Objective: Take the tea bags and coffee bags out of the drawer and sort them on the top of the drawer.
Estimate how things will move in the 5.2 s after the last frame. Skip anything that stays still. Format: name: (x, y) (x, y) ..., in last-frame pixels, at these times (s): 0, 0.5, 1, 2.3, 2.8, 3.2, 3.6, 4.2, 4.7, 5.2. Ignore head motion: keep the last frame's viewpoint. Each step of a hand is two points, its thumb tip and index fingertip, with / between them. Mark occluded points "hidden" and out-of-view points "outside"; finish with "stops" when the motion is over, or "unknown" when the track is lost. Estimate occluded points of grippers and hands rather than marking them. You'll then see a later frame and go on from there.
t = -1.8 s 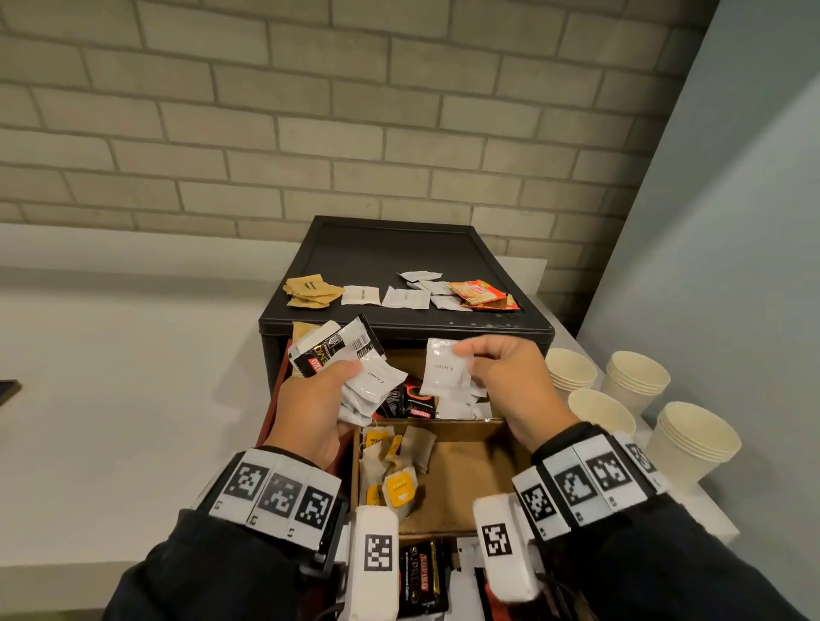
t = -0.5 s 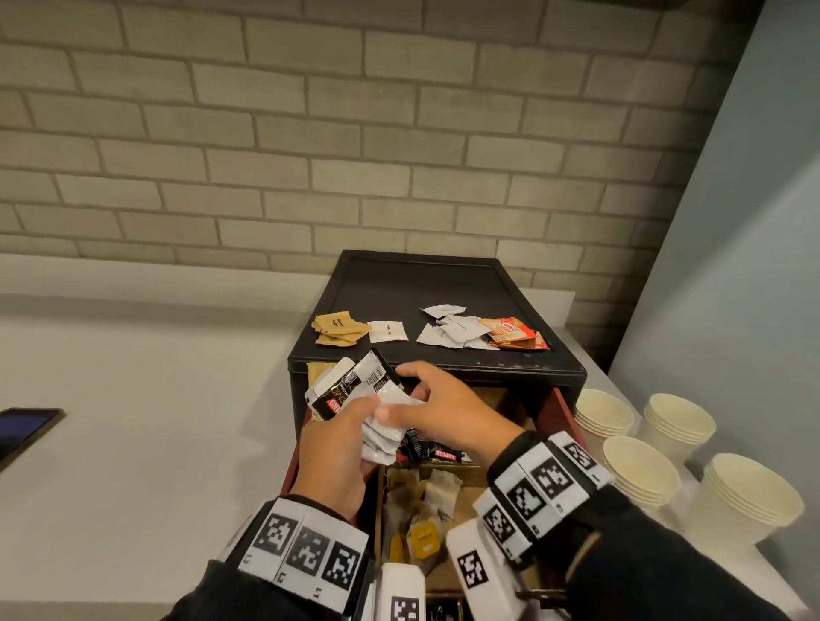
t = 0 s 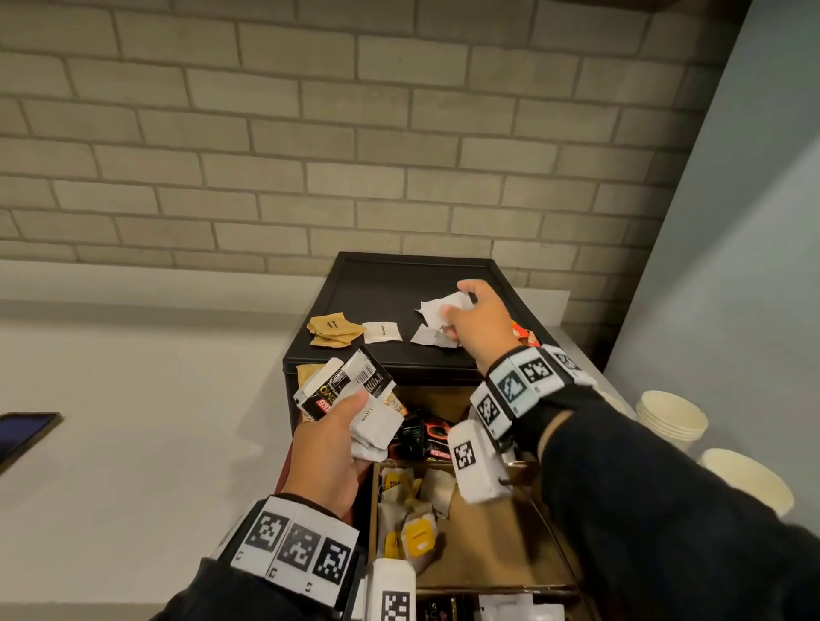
bunch of assorted sachets: (352, 401) (355, 402) (357, 400) (353, 397) (342, 392) (334, 379) (342, 383) (356, 396) (368, 405) (347, 396)
white coffee sachet: (445, 309) (448, 328) (448, 328) hidden hidden hidden hidden hidden hidden hidden
white coffee sachet: hidden (382, 414) (417, 371) (426, 334) (447, 332) (447, 332) hidden hidden hidden hidden
white coffee sachet: hidden hidden hidden (375, 441) (374, 434) (389, 437) (433, 351) (451, 331) stops
black coffee sachet: (346, 383) (350, 382) (352, 380) (350, 381) (341, 375) (329, 372) (338, 374) (359, 381) (401, 380) (446, 422)
left hand: (366, 393)/(363, 389) (370, 388)/(372, 382) (368, 382)/(366, 375) (365, 385)/(358, 372) (356, 377)/(355, 361) (347, 373)/(342, 357) (352, 377)/(341, 361) (377, 385)/(379, 369) (388, 387)/(390, 376) (355, 391)/(336, 379)
right hand: (445, 309)/(456, 283) (360, 427)/(373, 369) (427, 369)/(410, 380) (419, 334)/(430, 326) (375, 374)/(394, 352) (401, 435)/(404, 381) (459, 354)/(439, 345) (371, 367)/(373, 352) (426, 355)/(428, 360) (473, 406)/(464, 402)

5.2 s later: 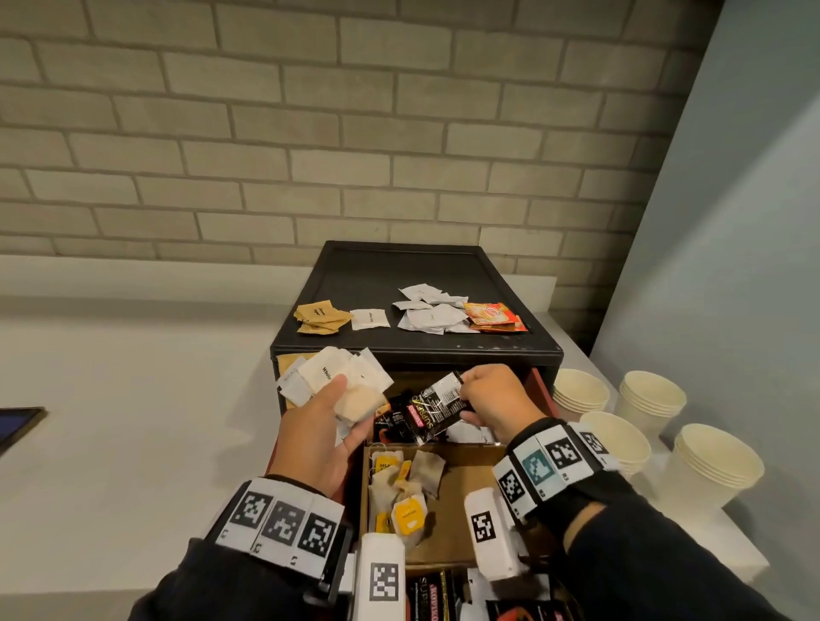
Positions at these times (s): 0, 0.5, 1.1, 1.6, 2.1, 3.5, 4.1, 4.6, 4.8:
bunch of assorted sachets: (336, 382) (333, 380) (333, 379) (295, 371) (301, 371) (371, 395) (361, 396) (357, 389) (365, 391)
black coffee sachet: (434, 405) (392, 416) (385, 423) hidden hidden hidden hidden hidden hidden
few white sugar sachets: hidden hidden hidden hidden hidden (419, 389) (408, 406) (424, 379) (439, 368)
left hand: (343, 376)/(324, 365) (341, 376)/(323, 363) (341, 371)/(327, 358) (299, 358)/(297, 353) (306, 360)/(303, 353) (395, 399)/(393, 390) (384, 392)/(386, 388) (391, 403)/(384, 382) (393, 409)/(380, 384)
right hand: (460, 389)/(452, 385) (396, 443)/(390, 427) (391, 451)/(379, 431) unknown

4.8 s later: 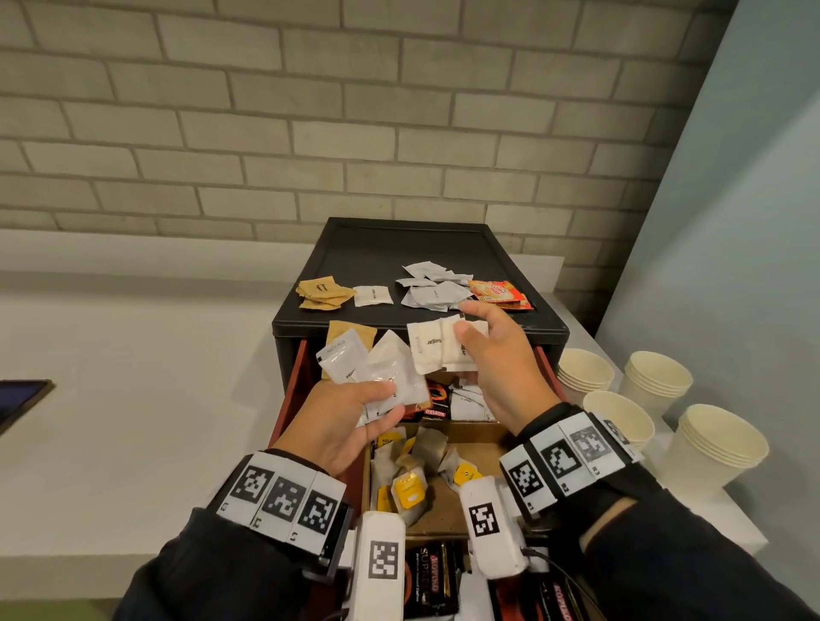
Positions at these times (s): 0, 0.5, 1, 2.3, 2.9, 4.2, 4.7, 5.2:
bunch of assorted sachets: (368, 366) (358, 362) (335, 361) (358, 382) (366, 381) (366, 374) stops
few white sugar sachets: (442, 344) (413, 337) (387, 263) (376, 293) stops
white coffee sachet: hidden hidden (363, 363) (441, 364) (440, 284) (443, 288) hidden hidden
white coffee sachet: hidden hidden hidden hidden (365, 392) (436, 345) (421, 363) (470, 401)
white coffee sachet: hidden hidden hidden hidden hidden (412, 354) (400, 378) (392, 371)
orange Coffee-mate sachet: hidden hidden (354, 344) (391, 386) (402, 388) (388, 385) (393, 406) (389, 406)
brown sugar sachet: (351, 333) (337, 329) (305, 336) (335, 346) (351, 341) (339, 359) (363, 360) (346, 358)
left hand: (395, 385)/(383, 359) (390, 376)/(378, 352) (356, 367)/(328, 352) (364, 363)/(361, 363) (358, 355)/(363, 348) (352, 354)/(367, 353) (376, 369)/(378, 365) (360, 368)/(357, 362)
right hand: (455, 322)/(451, 303) (427, 316)/(402, 312) (406, 257)/(387, 251) (440, 358)/(433, 342) (436, 288)/(441, 261) (452, 343)/(444, 336) (439, 360)/(430, 356) (465, 369)/(452, 366)

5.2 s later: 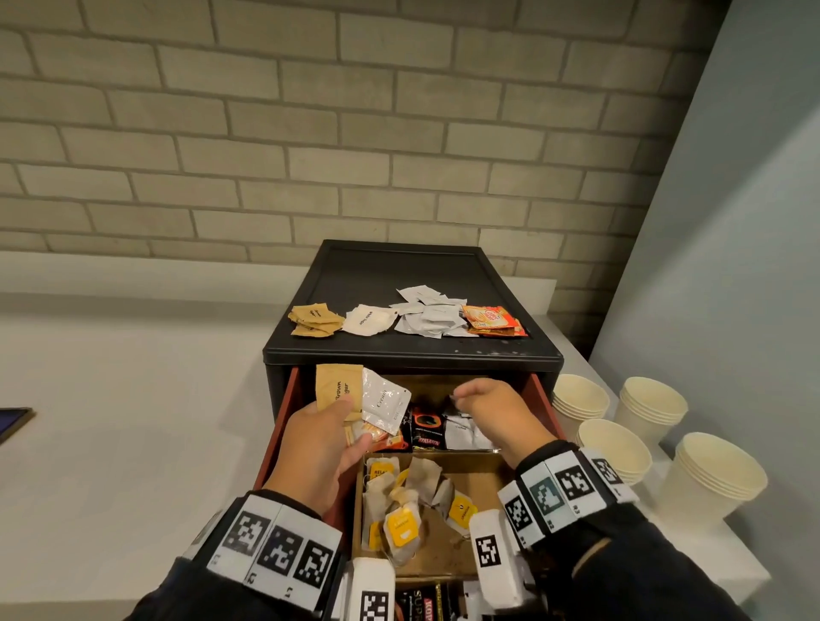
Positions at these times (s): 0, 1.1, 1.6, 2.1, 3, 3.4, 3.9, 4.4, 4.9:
bunch of assorted sachets: (361, 402) (343, 393) (357, 389) hidden hidden hidden hidden hidden hidden
white coffee sachet: (384, 401) (420, 369) (429, 312) (429, 312) hidden hidden hidden hidden hidden
orange Coffee-mate sachet: (382, 437) (363, 404) (378, 401) (481, 314) (497, 314) stops
brown sugar sachet: (338, 387) (327, 379) (341, 375) (341, 372) (321, 309) stops
left hand: (352, 397)/(349, 391) (339, 387)/(334, 383) (343, 376)/(347, 376) (341, 372)/(342, 371) (325, 383)/(328, 371) (362, 391)/(367, 378) outside/(540, 588) outside/(557, 620) outside
right hand: (459, 397)/(445, 394) (438, 374)/(434, 361) (398, 338)/(400, 312) (495, 306)/(485, 306) (337, 301)/(335, 301) (429, 310)/(414, 310) outside/(588, 533) outside/(605, 535) outside/(616, 545)

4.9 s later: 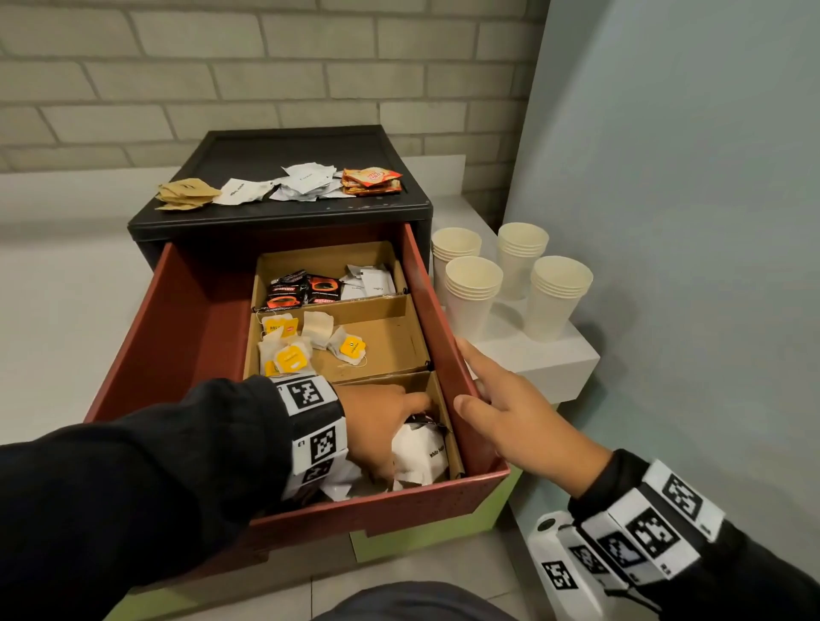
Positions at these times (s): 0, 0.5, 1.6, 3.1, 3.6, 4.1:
bunch of mostly white sachets: (416, 451) (411, 458) (314, 267) (231, 238) stops
white sugar sachet: hidden hidden (317, 290) (292, 202) (217, 173) (206, 165)
white coffee sachet: hidden hidden hidden (254, 247) (250, 254) (256, 265)
left hand: (386, 483)/(427, 415) (398, 478)/(432, 458) (329, 278)/(308, 245) (243, 237)/(236, 212) (234, 239)/(231, 219) (255, 246)/(230, 219)
right hand: (453, 396)/(434, 322) (451, 395)/(433, 323) (449, 272)/(433, 242) (302, 197)/(284, 185) (225, 166)/(223, 168) (250, 214)/(223, 209)

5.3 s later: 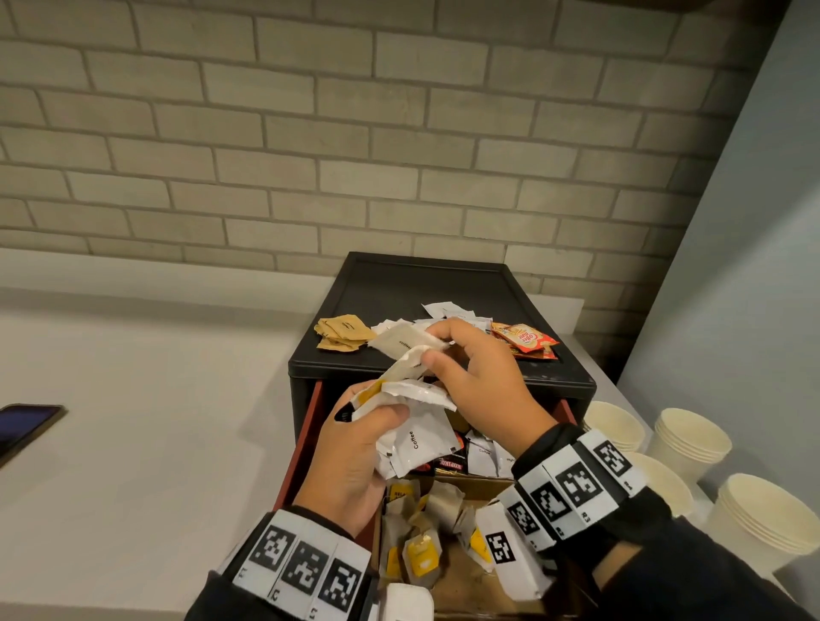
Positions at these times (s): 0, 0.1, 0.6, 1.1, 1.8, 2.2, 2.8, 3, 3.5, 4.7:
bunch of mostly white sachets: (407, 420) (407, 422) (404, 421) (409, 431) (407, 428) (389, 414) (372, 407) (370, 410) (386, 420) (377, 413)
white sugar sachet: (406, 341) (417, 330) (408, 316) (383, 328) (381, 340) (409, 298) (394, 327) stops
white coffee sachet: (422, 439) (421, 438) (424, 437) (426, 451) (430, 452) (418, 437) (404, 432) (434, 432) hidden hidden
white coffee sachet: hidden hidden hidden hidden hidden hidden (399, 386) (413, 398) (428, 421) (452, 422)
left hand: (411, 406)/(413, 376) (410, 407)/(413, 385) (410, 409)/(415, 385) (423, 417)/(432, 395) (416, 403)/(428, 372) (395, 393)/(405, 382) (383, 390)/(388, 375) (394, 398)/(397, 393) (406, 413)/(406, 409) (403, 410)/(402, 405)
right hand: (419, 347)/(411, 343) (434, 333)/(429, 328) (427, 317)/(418, 307) (403, 325)/(393, 321) (398, 331)/(391, 330) (430, 290)/(418, 282) (382, 406)/(379, 350) (426, 412)/(418, 363) (441, 412)/(426, 401) (457, 425)/(450, 393)

